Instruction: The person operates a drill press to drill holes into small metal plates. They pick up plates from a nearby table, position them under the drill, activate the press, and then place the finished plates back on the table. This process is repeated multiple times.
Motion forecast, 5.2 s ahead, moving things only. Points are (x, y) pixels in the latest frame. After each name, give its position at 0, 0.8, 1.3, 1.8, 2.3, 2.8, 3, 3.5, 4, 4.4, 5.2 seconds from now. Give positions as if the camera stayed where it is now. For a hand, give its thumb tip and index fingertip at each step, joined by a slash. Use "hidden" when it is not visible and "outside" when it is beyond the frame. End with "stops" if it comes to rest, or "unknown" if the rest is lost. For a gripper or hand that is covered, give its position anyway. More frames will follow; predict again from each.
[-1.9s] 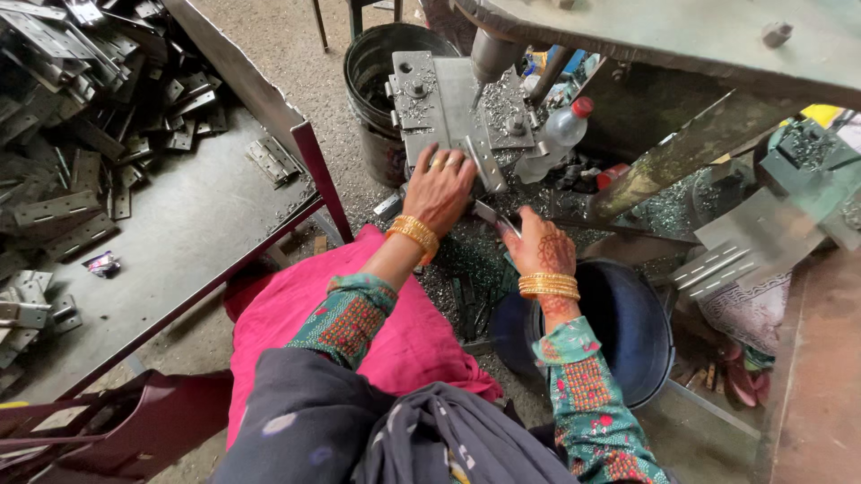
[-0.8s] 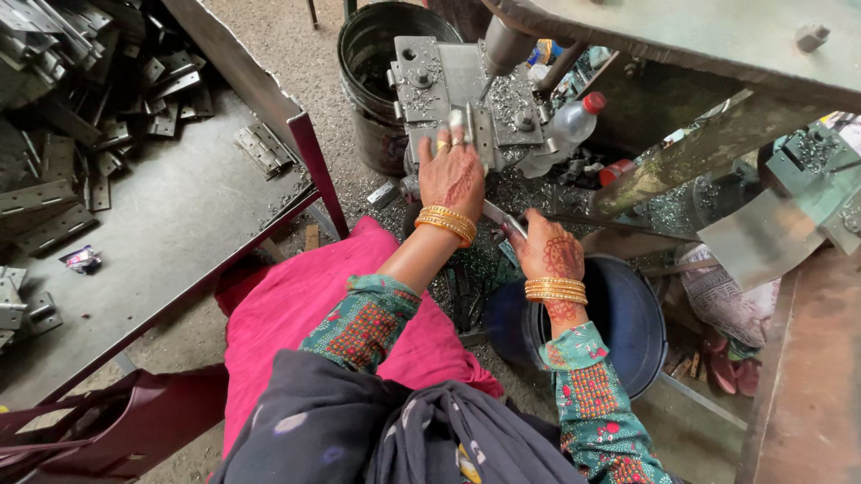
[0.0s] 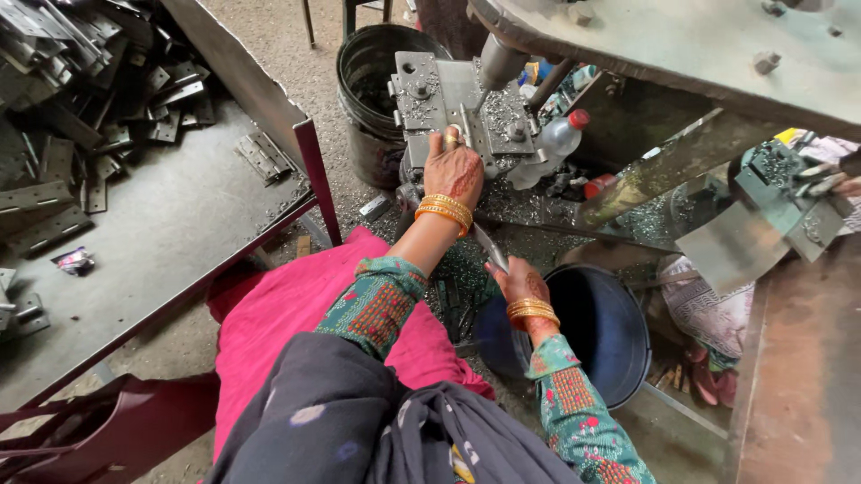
metal drill press lever: (487, 243) (498, 232) (494, 229) (491, 237) (493, 242) (496, 231) (484, 252) (487, 243) (490, 251) (498, 228) (495, 231)
steel hinge plate: (464, 130) (469, 112) (467, 113) (469, 112) (470, 109) (465, 108) (459, 103) (459, 83) (465, 96) (468, 111) hidden
left hand: (468, 167)/(459, 168) (471, 141)/(462, 136) (471, 149)/(462, 150) (470, 148)/(461, 145) (468, 146)/(462, 142) (467, 142)/(457, 137) (462, 134)/(456, 129) (460, 107)/(455, 99) (462, 125)/(456, 121) (468, 145)/(462, 128) (270, 219)/(268, 208)
right hand: (488, 263)/(506, 270) (509, 250)/(520, 249) (500, 253)/(520, 255) (497, 257)/(515, 264) (495, 259)/(510, 264) (509, 256)/(521, 252) (486, 271)/(499, 272) (492, 264)/(504, 261) (488, 270)/(505, 275) (506, 251)/(523, 246) (530, 236)/(547, 244)

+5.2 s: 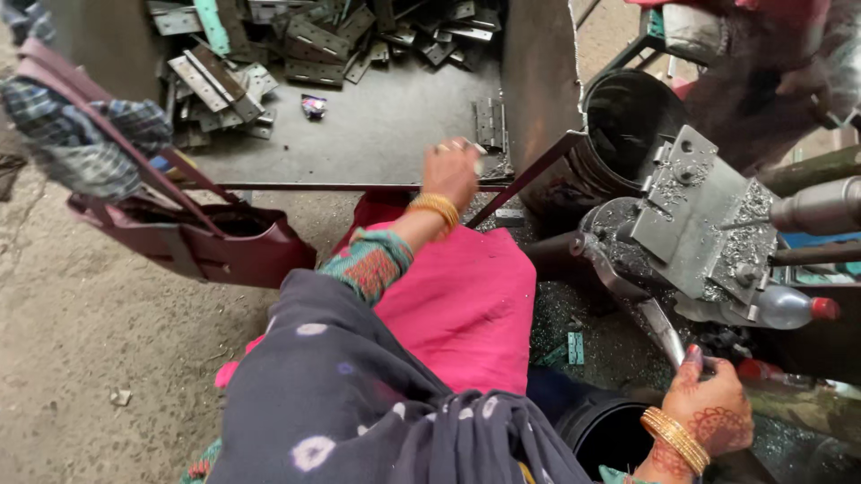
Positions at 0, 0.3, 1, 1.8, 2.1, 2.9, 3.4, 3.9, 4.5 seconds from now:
metal drill press lever: (655, 320) (649, 315) (649, 318) (672, 306) (662, 309) (615, 318) (613, 322) (618, 322) (663, 318)
steel hinge plate: (490, 124) (483, 111) (436, 136) (693, 232) (691, 229) (705, 200) (714, 194) (720, 180) (709, 214)
left hand: (469, 168)/(473, 156) (489, 127)/(499, 97) (456, 152)/(444, 128) (690, 263)/(683, 253) (679, 255)/(677, 237) (691, 227)/(688, 210) (687, 223)/(683, 209) (702, 203)/(702, 188) (722, 239)/(708, 237)
right hand: (692, 351)/(700, 370) (680, 350)/(692, 371) (680, 345)/(693, 365) (683, 330)/(699, 343) (666, 337)/(679, 339) (606, 334)/(606, 348) (604, 339)/(607, 350) (605, 340)/(612, 351) (685, 321)/(688, 329)

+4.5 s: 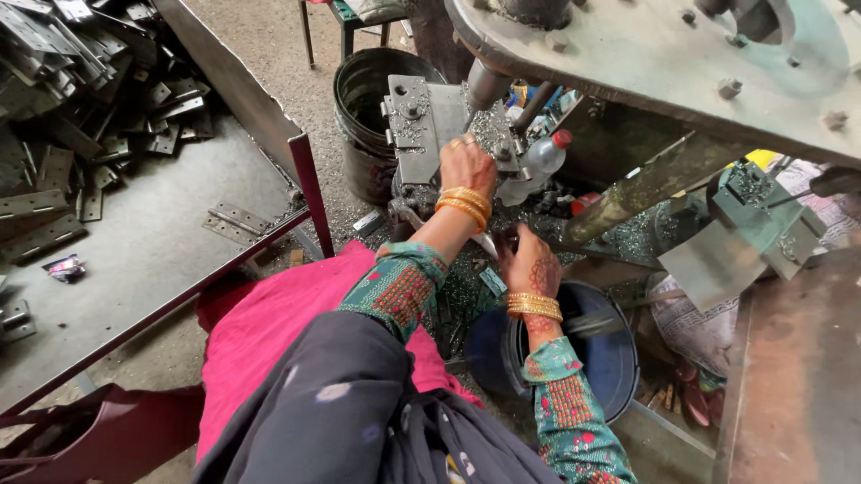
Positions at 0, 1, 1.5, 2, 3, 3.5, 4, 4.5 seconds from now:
steel hinge plate: (464, 145) (456, 150) (450, 142) (453, 129) (460, 119) stops
steel hinge plate: (237, 223) (237, 223) (237, 223) (237, 223) (237, 223) (214, 221) (227, 197) (454, 161)
left hand: (484, 157)/(477, 162) (469, 176)/(456, 172) (457, 162)/(446, 151) (457, 154)/(448, 144) (441, 170)/(445, 150) (258, 219)/(232, 204) (269, 226)/(258, 215) (458, 183)/(458, 178)
right hand: (496, 235)/(507, 239) (485, 266)/(506, 268) (488, 268)/(501, 270) (492, 270)/(506, 277) (492, 279)/(508, 279) (516, 224)/(531, 230) (514, 225)/(530, 230) (506, 226)/(521, 231)

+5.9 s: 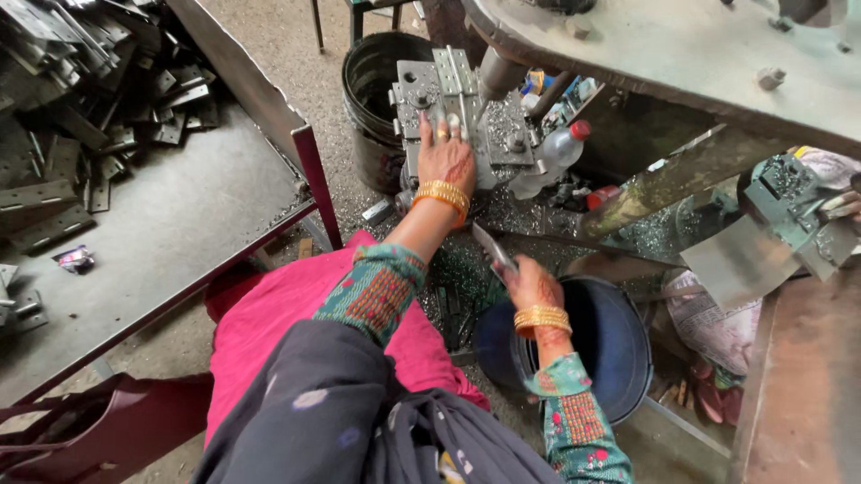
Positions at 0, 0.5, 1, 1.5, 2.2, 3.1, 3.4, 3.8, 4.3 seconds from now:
metal drill press lever: (487, 242) (496, 232) (494, 237) (502, 234) (500, 229) (493, 250) (494, 249) (491, 250) (494, 257)
steel hinge plate: (461, 118) (468, 88) (474, 102) (473, 156) (476, 149) (474, 132) (474, 136) (472, 131) (479, 139)
left hand: (463, 150)/(459, 132) (464, 125)/(461, 115) (469, 142)/(465, 129) (502, 149)/(499, 143) (480, 164)/(473, 152) (480, 148)/(467, 135) (480, 156)/(468, 138) (477, 157)/(466, 141) (480, 175)/(471, 164)
right hand: (500, 263)/(518, 259) (501, 260)/(518, 263) (507, 258)/(525, 259) (499, 242)/(521, 246) (503, 242)/(524, 241) (497, 267)/(512, 270) (499, 268)/(514, 273) (489, 270)/(507, 278) (492, 275)/(505, 281)

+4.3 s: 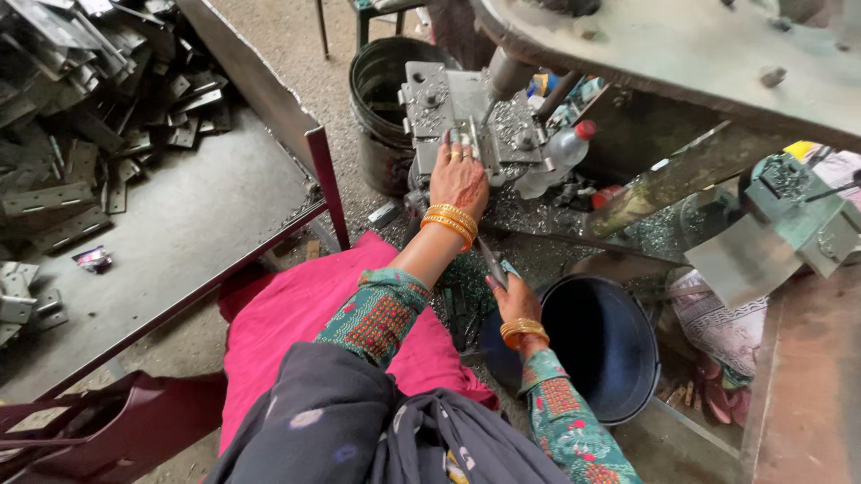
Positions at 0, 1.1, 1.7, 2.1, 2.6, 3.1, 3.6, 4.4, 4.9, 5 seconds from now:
metal drill press lever: (488, 258) (487, 255) (485, 260) (490, 249) (483, 254) (490, 251) (491, 237) (483, 251) stops
steel hinge plate: (472, 141) (467, 128) (468, 131) (470, 116) (462, 110) (462, 98) (459, 102) (456, 98) (469, 100) (467, 100)
left hand: (474, 178)/(465, 167) (468, 158)/(460, 147) (469, 157)/(463, 140) (465, 136)/(459, 120) (463, 141)/(460, 128) (465, 126)/(461, 119) (461, 127)/(455, 116) (461, 123)/(457, 115) (468, 123)/(461, 113) (470, 123)/(461, 113)
right hand: (487, 276)/(499, 282) (486, 277)/(502, 284) (484, 279)/(501, 281) (489, 273)/(508, 274) (484, 271)/(500, 274) (494, 270)/(512, 274) (498, 256)/(516, 260) (484, 272)/(500, 278) stops

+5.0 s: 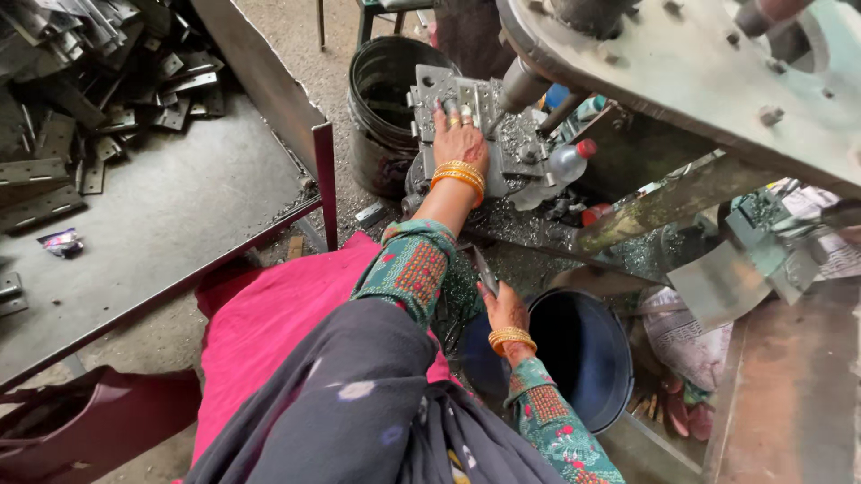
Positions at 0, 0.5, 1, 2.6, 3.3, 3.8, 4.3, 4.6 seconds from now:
metal drill press lever: (482, 266) (499, 251) (496, 246) hidden hidden hidden (499, 256) (482, 242)
steel hinge plate: (476, 112) (465, 164) stops
steel hinge plate: (42, 211) (42, 211) (38, 239) (151, 272) stops
bunch of steel hinge plates: hidden outside outside outside (172, 232) (216, 216) stops
steel hinge plate: hidden hidden hidden hidden (33, 291) (43, 280) (69, 265) (117, 263)
left hand: (477, 135)/(469, 123) (415, 199)/(415, 169) (96, 252)/(68, 241) outside (156, 250)/(149, 247) (56, 299)/(4, 294) (90, 281)/(64, 280) (149, 271)/(137, 275)
right hand: (477, 285)/(491, 292) (501, 264)/(524, 264) (528, 257)/(539, 259) unknown

